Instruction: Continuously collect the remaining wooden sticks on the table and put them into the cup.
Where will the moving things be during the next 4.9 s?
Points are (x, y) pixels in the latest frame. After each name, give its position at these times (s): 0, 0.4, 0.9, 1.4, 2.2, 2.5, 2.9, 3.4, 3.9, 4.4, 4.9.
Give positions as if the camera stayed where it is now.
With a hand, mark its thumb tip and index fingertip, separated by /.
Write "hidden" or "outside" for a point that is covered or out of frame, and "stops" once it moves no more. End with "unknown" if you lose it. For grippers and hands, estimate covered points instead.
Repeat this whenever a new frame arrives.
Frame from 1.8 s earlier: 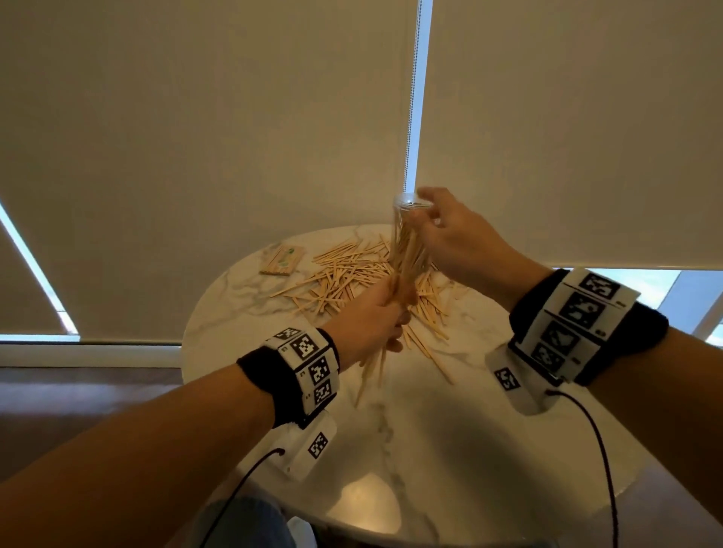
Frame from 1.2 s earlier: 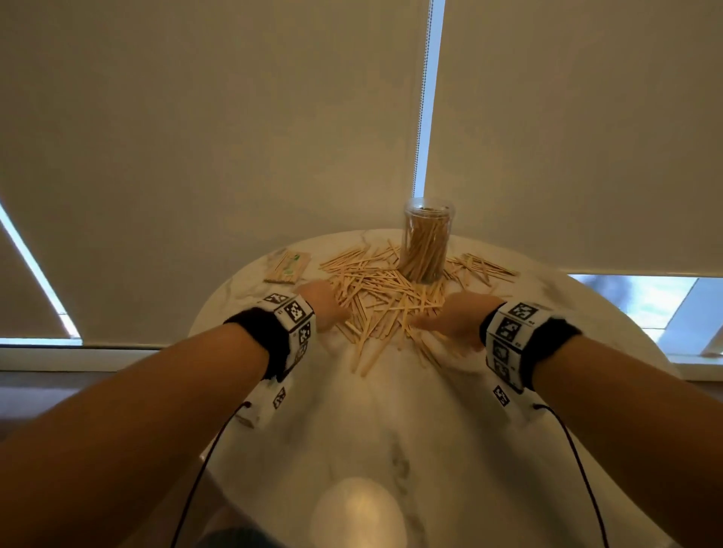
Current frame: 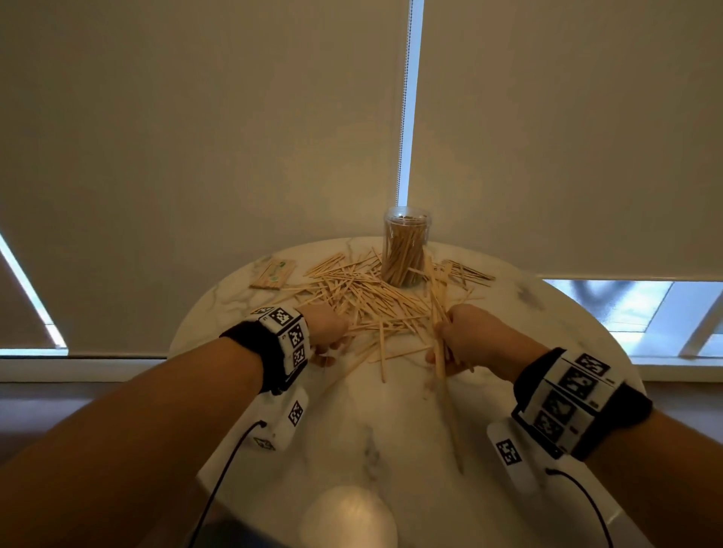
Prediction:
bundle of wooden sticks: (439, 333) (402, 304) (358, 276) (337, 245) (407, 238) (390, 221) (400, 222) (415, 225) (415, 225) (420, 231) (397, 226)
left hand: (341, 329)/(345, 342) (352, 295)/(362, 304) (363, 249)/(371, 264) (338, 231)/(343, 239) (417, 222)/(423, 231) (390, 208)/(410, 223) (403, 214)/(420, 230) (417, 222)/(436, 221) (426, 214)/(440, 223) (434, 228)/(432, 245) (406, 209)/(424, 228)
right hand: (439, 328)/(437, 344) (399, 309)/(397, 308) (362, 283)/(359, 276) (401, 292)/(395, 288) (438, 197)/(440, 192) (413, 218)/(415, 218) (406, 241)/(403, 245) (416, 217)/(408, 222) (421, 207)/(410, 209) (442, 200)/(429, 205) (402, 234)/(400, 239)

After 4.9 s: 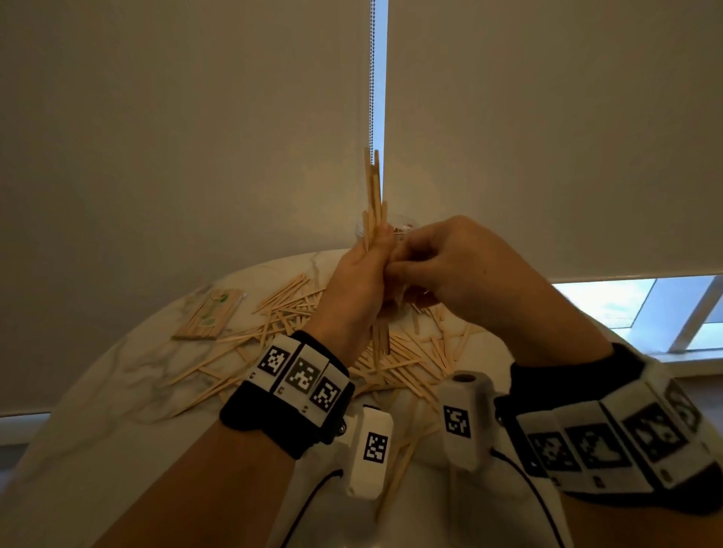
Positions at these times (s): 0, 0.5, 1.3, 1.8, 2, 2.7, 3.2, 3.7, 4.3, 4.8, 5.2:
bundle of wooden sticks: (377, 251) (407, 291) (358, 227) (378, 245) (377, 278) (389, 264) (403, 293) (382, 273) (388, 242) (386, 261) hidden
left hand: (389, 223)/(416, 250) (449, 261)/(451, 287) (344, 197)/(391, 203) (294, 171)/(321, 196) (347, 208)/(381, 225) (378, 230)/(378, 251) (413, 249)/(405, 276) (359, 239)/(373, 262) (409, 265)/(357, 231) (400, 272)/(362, 245) (402, 278)/(364, 251)
right hand: (385, 265)/(383, 273) (404, 193)/(383, 214) (370, 251)/(399, 215) (403, 262)/(410, 275) (396, 293)/(400, 296) (405, 266)/(410, 255) (408, 317)/(413, 305) (417, 238)/(433, 286) (383, 207)/(407, 205) (372, 222)/(387, 225) (367, 214)/(382, 235)

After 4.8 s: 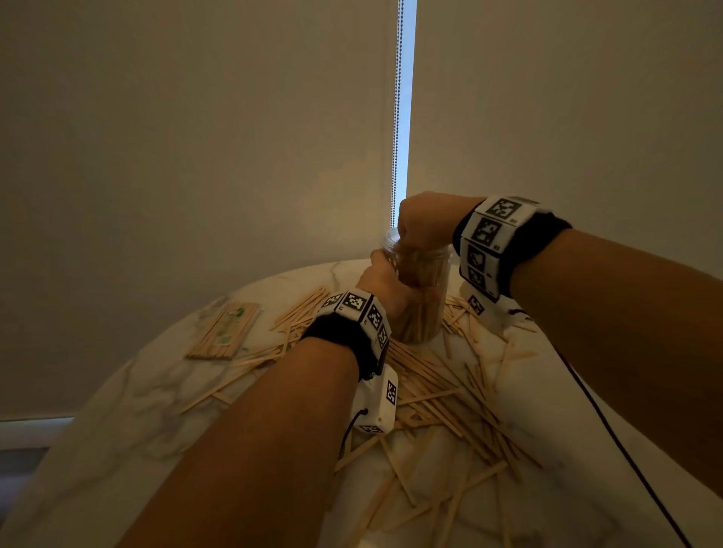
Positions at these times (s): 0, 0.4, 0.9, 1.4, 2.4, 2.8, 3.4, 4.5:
bundle of wooden sticks: hidden hidden hidden hidden hidden (449, 414) (345, 369) (436, 256)
left hand: (432, 289)/(389, 258) (435, 297)/(390, 264) (307, 357)/(282, 344) (373, 452)/(321, 419) unknown
right hand: (400, 234)/(417, 237) (397, 225)/(412, 248) (444, 391)/(503, 406) (402, 444)/(449, 439) unknown

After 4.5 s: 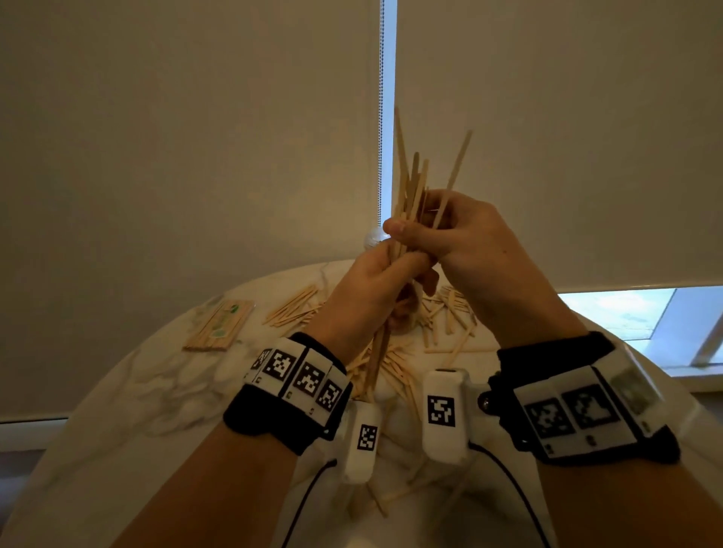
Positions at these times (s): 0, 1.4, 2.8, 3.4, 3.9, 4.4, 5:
bundle of wooden sticks: (400, 249) (429, 266) (316, 241) (334, 233) (373, 271) (401, 281) (403, 271)
left hand: (423, 252)/(431, 268) (452, 272)/(435, 302) (318, 200)/(331, 234) (370, 203)/(379, 207) (334, 210)/(379, 225) (399, 259)/(389, 272) (390, 260)/(382, 264)
right hand: (392, 219)/(398, 211) (457, 193)/(430, 180) (352, 291)/(356, 284) (354, 268)/(356, 286) (384, 294)/(394, 303) (413, 310)/(417, 291) (411, 293)/(426, 262)

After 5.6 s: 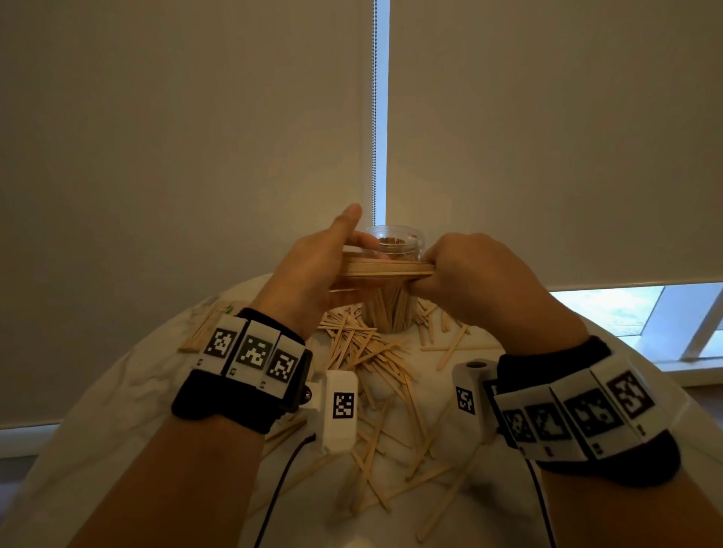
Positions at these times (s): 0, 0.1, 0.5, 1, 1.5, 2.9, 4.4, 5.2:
bundle of wooden sticks: (387, 268) (395, 275) (380, 272) (422, 213) (393, 267) hidden hidden hidden
bundle of wooden sticks: hidden hidden hidden hidden hidden hidden (289, 374) (270, 348)
left hand: (363, 210)/(383, 248) (386, 221)/(394, 264) (366, 238)/(368, 269) (401, 265)/(348, 245) (409, 271)/(368, 251) (333, 317)/(301, 316) (271, 394)/(284, 403) (285, 333)/(301, 347)
right hand: (403, 274)/(417, 279) (402, 280)/(420, 275) (382, 233)/(404, 273) (430, 178)/(443, 202) (384, 230)/(389, 236) (379, 313)/(399, 325) (403, 365)/(402, 358) (385, 406)/(350, 370)

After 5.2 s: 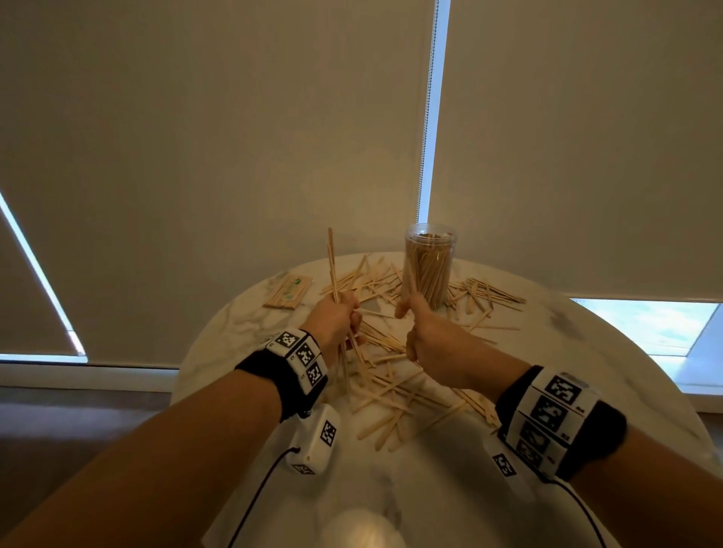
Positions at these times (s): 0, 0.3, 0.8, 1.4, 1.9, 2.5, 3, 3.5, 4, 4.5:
bundle of wooden sticks: (338, 303) (370, 306) (354, 294) (400, 303) (408, 302) (405, 322) (365, 300) (376, 296) (391, 314) (399, 336)
left hand: (348, 294)/(359, 305) (379, 289)/(395, 301) (361, 273)/(377, 296) (411, 284)/(430, 297) (422, 288)/(427, 305) (433, 296)/(435, 310) (365, 267)/(369, 278) (363, 234)/(367, 248) (377, 274)/(387, 282) (408, 304)/(406, 332)
right hand: (416, 342)/(394, 317) (401, 329)/(403, 297) (402, 307)/(394, 312) (410, 248)/(390, 274) (406, 239)/(405, 255) (389, 247)/(386, 259) (364, 328)/(370, 330) (379, 326)/(387, 335) (389, 337)/(405, 344) (404, 345)/(418, 337)

